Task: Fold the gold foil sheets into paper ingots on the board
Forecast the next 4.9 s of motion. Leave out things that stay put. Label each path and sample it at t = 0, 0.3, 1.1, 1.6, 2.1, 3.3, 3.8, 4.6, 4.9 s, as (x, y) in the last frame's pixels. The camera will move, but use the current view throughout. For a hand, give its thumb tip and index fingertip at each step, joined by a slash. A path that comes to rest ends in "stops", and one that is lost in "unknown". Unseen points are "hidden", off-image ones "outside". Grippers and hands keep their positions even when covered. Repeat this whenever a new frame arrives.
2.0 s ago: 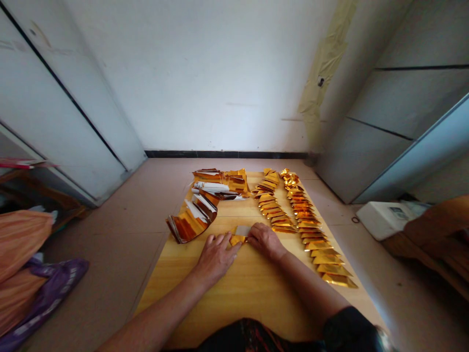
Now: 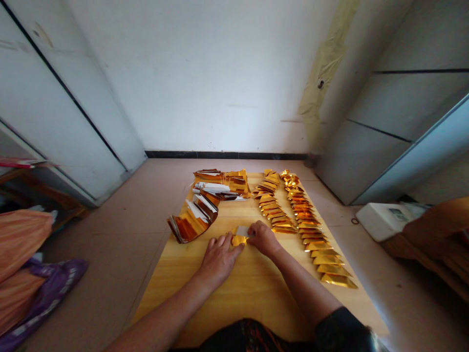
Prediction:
left hand: (234, 252)/(243, 244) (234, 252)/(243, 244) (236, 245)/(238, 243) (234, 239)/(238, 240) (235, 242)/(238, 243) (237, 246)/(237, 243) (237, 247)/(237, 242) (238, 247)/(239, 239) (239, 247)/(243, 234)
right hand: (250, 239)/(250, 236) (254, 238)/(250, 236) (246, 245)/(244, 245) (252, 250)/(246, 243) (248, 244)/(245, 243) (248, 243)/(242, 244) (245, 242)/(243, 244) (243, 237)/(244, 239) (242, 238)/(240, 236)

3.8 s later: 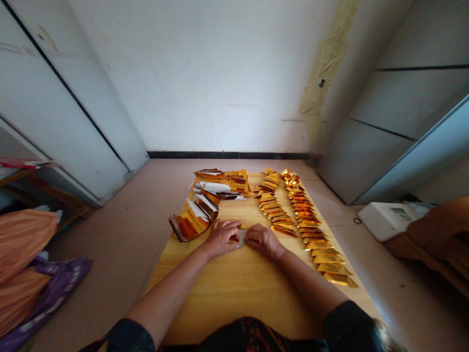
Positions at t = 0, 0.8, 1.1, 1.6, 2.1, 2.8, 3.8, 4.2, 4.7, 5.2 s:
left hand: (238, 246)/(237, 241) (238, 246)/(240, 238) (239, 246)/(243, 233) (240, 246)/(243, 231) (239, 246)/(242, 241) (238, 247)/(241, 241) (239, 244)/(242, 241) (240, 241)/(242, 233) (235, 242)/(239, 238) (234, 242)/(237, 238)
right hand: (245, 241)/(244, 243) (243, 236)/(244, 238) (242, 237)/(240, 236) (244, 238)/(241, 238) (246, 238)/(246, 239) (244, 240)/(248, 235) (241, 244)/(249, 235) (240, 247)/(240, 249) (241, 250)/(241, 252) (245, 245)/(245, 246)

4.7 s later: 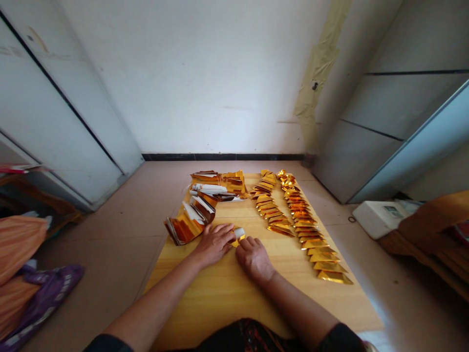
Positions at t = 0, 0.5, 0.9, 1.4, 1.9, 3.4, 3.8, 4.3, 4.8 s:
left hand: (232, 244)/(236, 240) (231, 243)/(235, 240) (228, 243)/(233, 236) (227, 244)/(232, 234) (232, 243)/(232, 238) (231, 233)/(229, 235) (231, 232)/(229, 236) (232, 230)/(229, 237) (232, 232)/(231, 231)
right hand: (238, 251)/(238, 254) (242, 246)/(242, 247) (240, 248)/(241, 250) (239, 246)/(238, 244) (244, 239)/(244, 241) (248, 233)/(248, 235) (247, 231)/(250, 233) stops

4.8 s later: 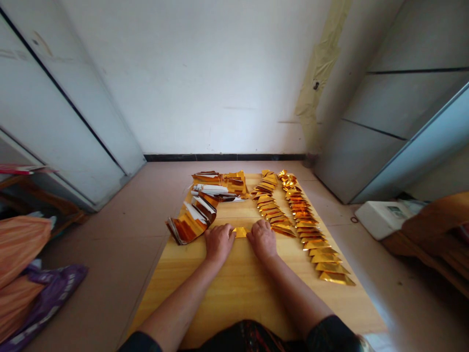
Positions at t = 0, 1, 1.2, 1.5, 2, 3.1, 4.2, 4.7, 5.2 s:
left hand: (234, 232)/(232, 231) (231, 233)/(240, 232) (231, 234)/(239, 230) (231, 235)/(239, 230) (226, 238)/(239, 231) stops
right hand: (250, 232)/(252, 232) (249, 230)/(248, 233) (244, 233)/(248, 231) (235, 233)/(247, 227) (237, 235)/(248, 226) (246, 231)/(251, 228) (246, 235)/(248, 228) (240, 235)/(247, 229) (241, 234)/(246, 228)

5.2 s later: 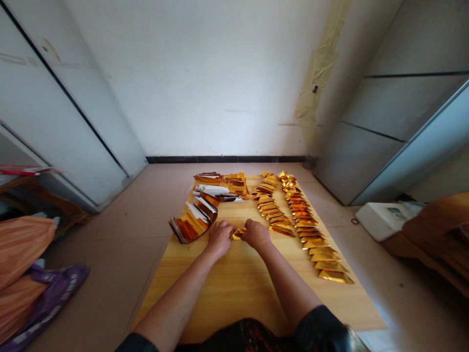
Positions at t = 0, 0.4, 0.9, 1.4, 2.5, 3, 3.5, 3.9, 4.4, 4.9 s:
gold foil sheet: (239, 234) (238, 234) (237, 235) (240, 239) (243, 244) (244, 246) (241, 245) (236, 245) (239, 245) (243, 245)
left hand: (227, 235)/(237, 229) (226, 236)/(237, 231) (227, 239)/(235, 235) (231, 238)/(235, 242) (236, 253)/(239, 251) (237, 253)/(240, 252) (230, 258)/(241, 250) (231, 259)/(242, 250) (231, 259)/(242, 249) (239, 252)/(240, 252)
right hand: (241, 233)/(247, 228) (242, 233)/(244, 229) (246, 236)/(244, 234) (248, 240)/(244, 240) (254, 249)/(247, 247) (251, 250)/(251, 252) (251, 239)/(248, 237) (239, 240)/(244, 234) (246, 239)/(247, 235) (258, 237)/(254, 237)

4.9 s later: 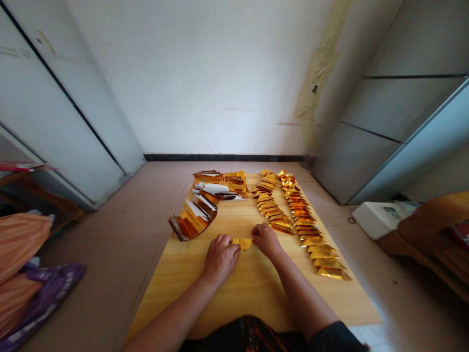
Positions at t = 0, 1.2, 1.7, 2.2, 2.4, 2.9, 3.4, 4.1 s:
left hand: (238, 250)/(240, 250) (236, 237)/(245, 231) (237, 239)/(240, 240) (239, 242)/(241, 243) (240, 245)/(241, 245) (237, 242)/(242, 246) (237, 247)/(242, 246) (236, 246)/(244, 246)
right hand: (257, 235)/(253, 235) (246, 241)/(251, 238) (250, 246)/(249, 240) (253, 240)/(249, 243) (255, 241)/(251, 246) (255, 244)/(249, 240) (247, 241)/(244, 241) (243, 242)/(243, 242)

